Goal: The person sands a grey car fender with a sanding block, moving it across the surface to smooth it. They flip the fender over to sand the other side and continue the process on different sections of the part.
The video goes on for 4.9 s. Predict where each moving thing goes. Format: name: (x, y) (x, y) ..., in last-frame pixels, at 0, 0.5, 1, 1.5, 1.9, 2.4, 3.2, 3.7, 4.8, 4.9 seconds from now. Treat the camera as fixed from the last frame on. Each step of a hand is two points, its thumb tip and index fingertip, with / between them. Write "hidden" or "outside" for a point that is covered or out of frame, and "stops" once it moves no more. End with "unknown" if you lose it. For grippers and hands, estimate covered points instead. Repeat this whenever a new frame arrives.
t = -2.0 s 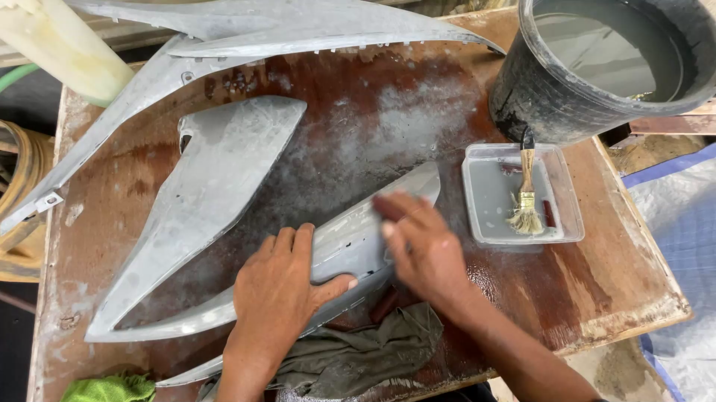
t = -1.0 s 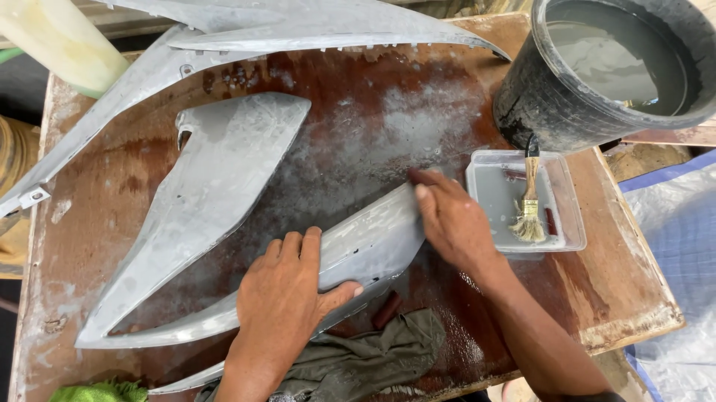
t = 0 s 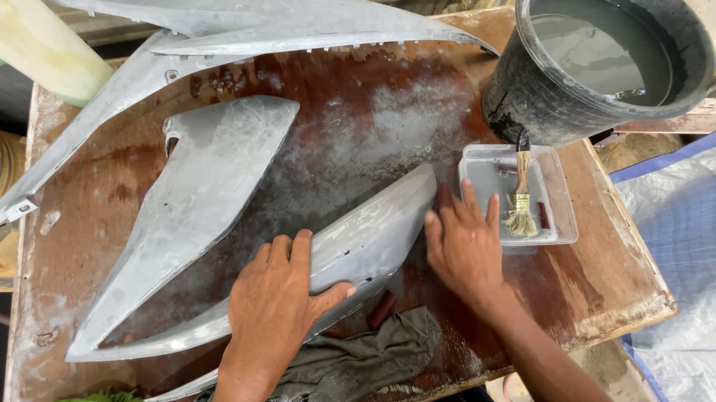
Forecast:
grey V-shaped fender panel: (196, 195) (200, 193) (173, 208) (162, 214) (151, 214) (148, 216) (145, 217) (152, 210) stops
maroon sandpaper block: (444, 198) (396, 223) (363, 231) (282, 284) (295, 274) (317, 290) (302, 284) (291, 282) (222, 309) (215, 312)
left hand: (351, 287)/(299, 237) (350, 284)/(300, 232) (321, 292)/(278, 238) (242, 330)/(199, 299) (243, 333)/(200, 302) (12, 389)/(8, 357) (35, 352)/(48, 317) (60, 345)/(68, 312) (86, 331)/(93, 299) (90, 328)/(99, 296)
right hand: (430, 213)/(442, 241) (388, 252)/(391, 233) (362, 252)/(354, 227) (280, 312)/(276, 289) (289, 296)/(284, 279) (325, 308)/(305, 289) (312, 309)/(294, 281) (289, 313)/(295, 283) (235, 332)/(207, 300) (224, 338)/(201, 303)

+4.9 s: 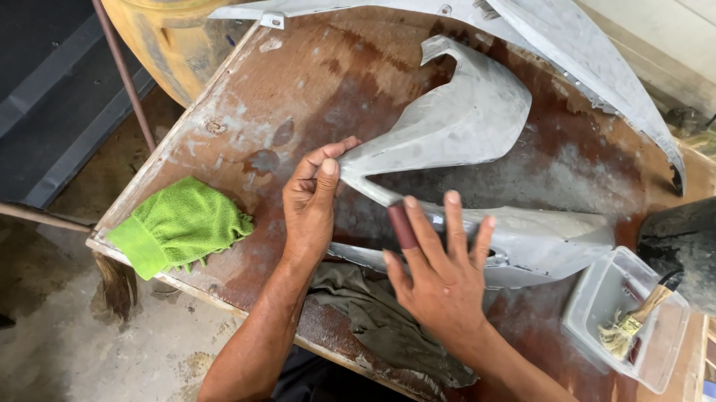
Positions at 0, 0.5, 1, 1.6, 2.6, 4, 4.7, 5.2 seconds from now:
grey V-shaped fender panel: (447, 125) (448, 122) (462, 126) (465, 127) (461, 136) (468, 135) (487, 140) (486, 127)
maroon sandpaper block: (403, 226) (485, 245) (429, 235) (469, 235) (557, 234) (577, 246) (609, 246) (603, 215)
left hand: (333, 165)/(345, 147) (331, 165)/(342, 152) (338, 168)/(348, 152) (340, 171)/(350, 155) (332, 167)/(342, 155) (328, 172)/(336, 162) (396, 208)/(409, 199) (369, 178)/(386, 177)
right hand: (389, 248)/(403, 211) (458, 264)/(483, 233) (412, 261)/(429, 223) (444, 251)/(462, 222) (546, 247)/(538, 258) (574, 257)/(554, 251) (602, 256)/(581, 261) (575, 236)/(594, 201)

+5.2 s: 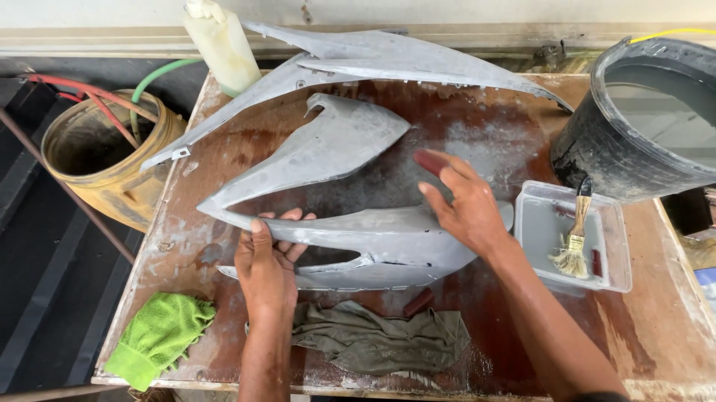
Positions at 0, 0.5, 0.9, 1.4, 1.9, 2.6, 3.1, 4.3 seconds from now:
grey V-shaped fender panel: (319, 147) (314, 146) (339, 145) (360, 152) (361, 150) (372, 154) (384, 179) (418, 206)
maroon sandpaper block: (431, 163) (368, 136) (358, 152) (361, 160) (371, 161) (370, 113) (387, 120) (481, 199)
left hand: (250, 226)/(267, 219) (230, 204)/(248, 200) (219, 160)/(234, 164) (254, 131)/(262, 136) (248, 267)/(241, 252) (320, 354)/(322, 339) (239, 325)/(229, 304) (274, 132)/(275, 159)
right hand: (423, 189)/(419, 157) (372, 169)/(377, 150) (369, 174)/(373, 170) (370, 190)/(372, 179) (372, 194)/(380, 179) (361, 123)/(368, 125) (379, 136)/(375, 123) (471, 214)/(474, 194)

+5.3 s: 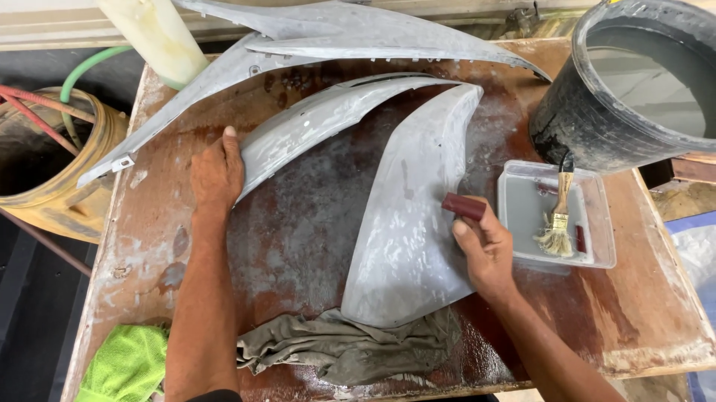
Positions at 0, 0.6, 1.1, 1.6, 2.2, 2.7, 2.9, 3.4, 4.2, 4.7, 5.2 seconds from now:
grey V-shaped fender panel: (412, 201) (392, 202) (410, 195) (391, 189) (391, 189) (401, 201) (393, 205) (394, 207) (392, 211) (398, 221) (401, 220)
maroon sandpaper block: (463, 207) (444, 212) (461, 208) (550, 187) (530, 210) (429, 152) (403, 195) (394, 198) (371, 145) (334, 186) (341, 178)
left hand: (230, 129)/(241, 159) (219, 130)/(221, 142) (421, 195)/(413, 151) (500, 234)/(504, 198) (526, 237)/(510, 230) (375, 167)/(359, 135) (358, 172)/(360, 161) (340, 206)/(356, 200) (352, 219)/(352, 203) (358, 218)/(348, 219) (359, 219)/(346, 222)
right hand: (455, 226)/(452, 204) (437, 230)/(428, 212) (465, 225)/(447, 204) (543, 198)/(549, 204) (532, 215)/(537, 210) (425, 169)/(430, 167) (400, 216)/(393, 194) (386, 213)/(400, 213) (365, 160)/(382, 166) (342, 195)/(355, 192) (349, 188)/(370, 187)

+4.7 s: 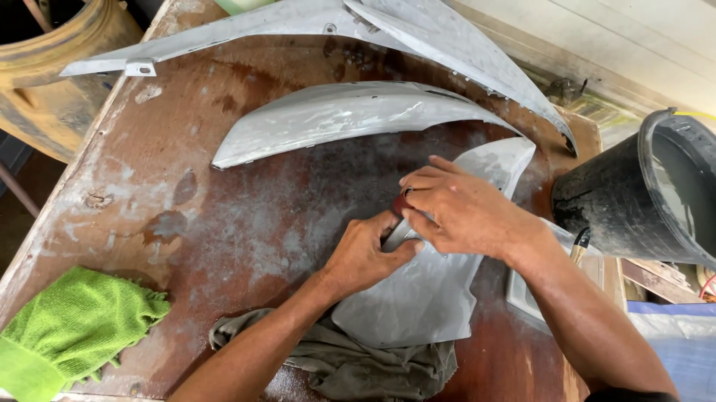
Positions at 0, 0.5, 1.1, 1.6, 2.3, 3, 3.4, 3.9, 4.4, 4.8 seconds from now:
grey V-shaped fender panel: (427, 251) (430, 251) (435, 233) (435, 232) (432, 223) (432, 225) (435, 229) stops
maroon sandpaper block: (402, 203) (408, 196) (473, 182) (489, 229) (441, 287) (471, 240) (468, 236) (449, 245) (446, 239) (429, 247)
left hand: (415, 246)/(399, 242) (414, 247)/(394, 243) (421, 253)/(403, 248) (408, 237)/(413, 244) (420, 251)/(417, 238) (411, 239)/(409, 232) (408, 237)/(407, 232) (402, 233)/(410, 230) (396, 224)/(408, 228) (390, 220)/(408, 229)
right hand: (410, 217)/(423, 219) (416, 210)/(435, 217) (467, 201)/(466, 193) (482, 241)/(473, 219) (444, 301)/(434, 293) (472, 249)/(458, 246) (467, 244)/(460, 249) (448, 257)/(446, 265) (443, 251)/(446, 267) (425, 255)/(424, 267)

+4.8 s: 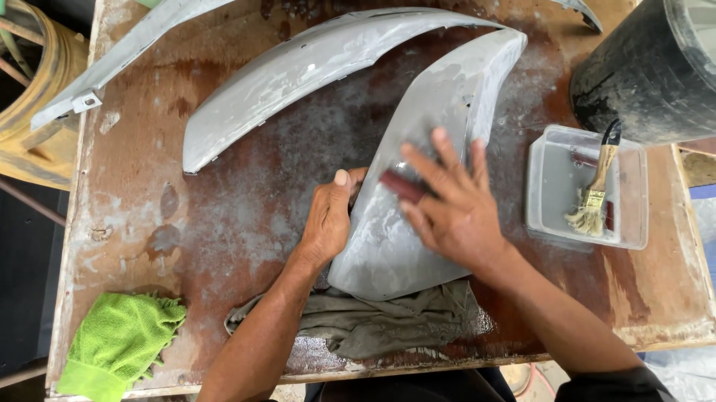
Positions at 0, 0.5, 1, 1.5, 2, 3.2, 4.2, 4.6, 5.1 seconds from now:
maroon sandpaper block: (403, 186) (400, 169) (398, 158) (381, 181) (376, 186) (389, 171) (361, 234) (369, 222) (357, 236)
left hand: (339, 173)/(377, 174) (333, 175)/(377, 174) (332, 175)/(380, 173) (334, 175)/(381, 177) (336, 175)/(380, 183) (316, 166)/(384, 175) (315, 163)/(384, 174) stops
right hand: (399, 195)/(405, 208) (402, 182)/(409, 190) (397, 171)/(406, 186) (382, 193)/(376, 185) (380, 205)/(376, 192) (391, 185)/(396, 181) (361, 250)/(358, 236) (371, 237)/(370, 231) (355, 252)/(358, 244)

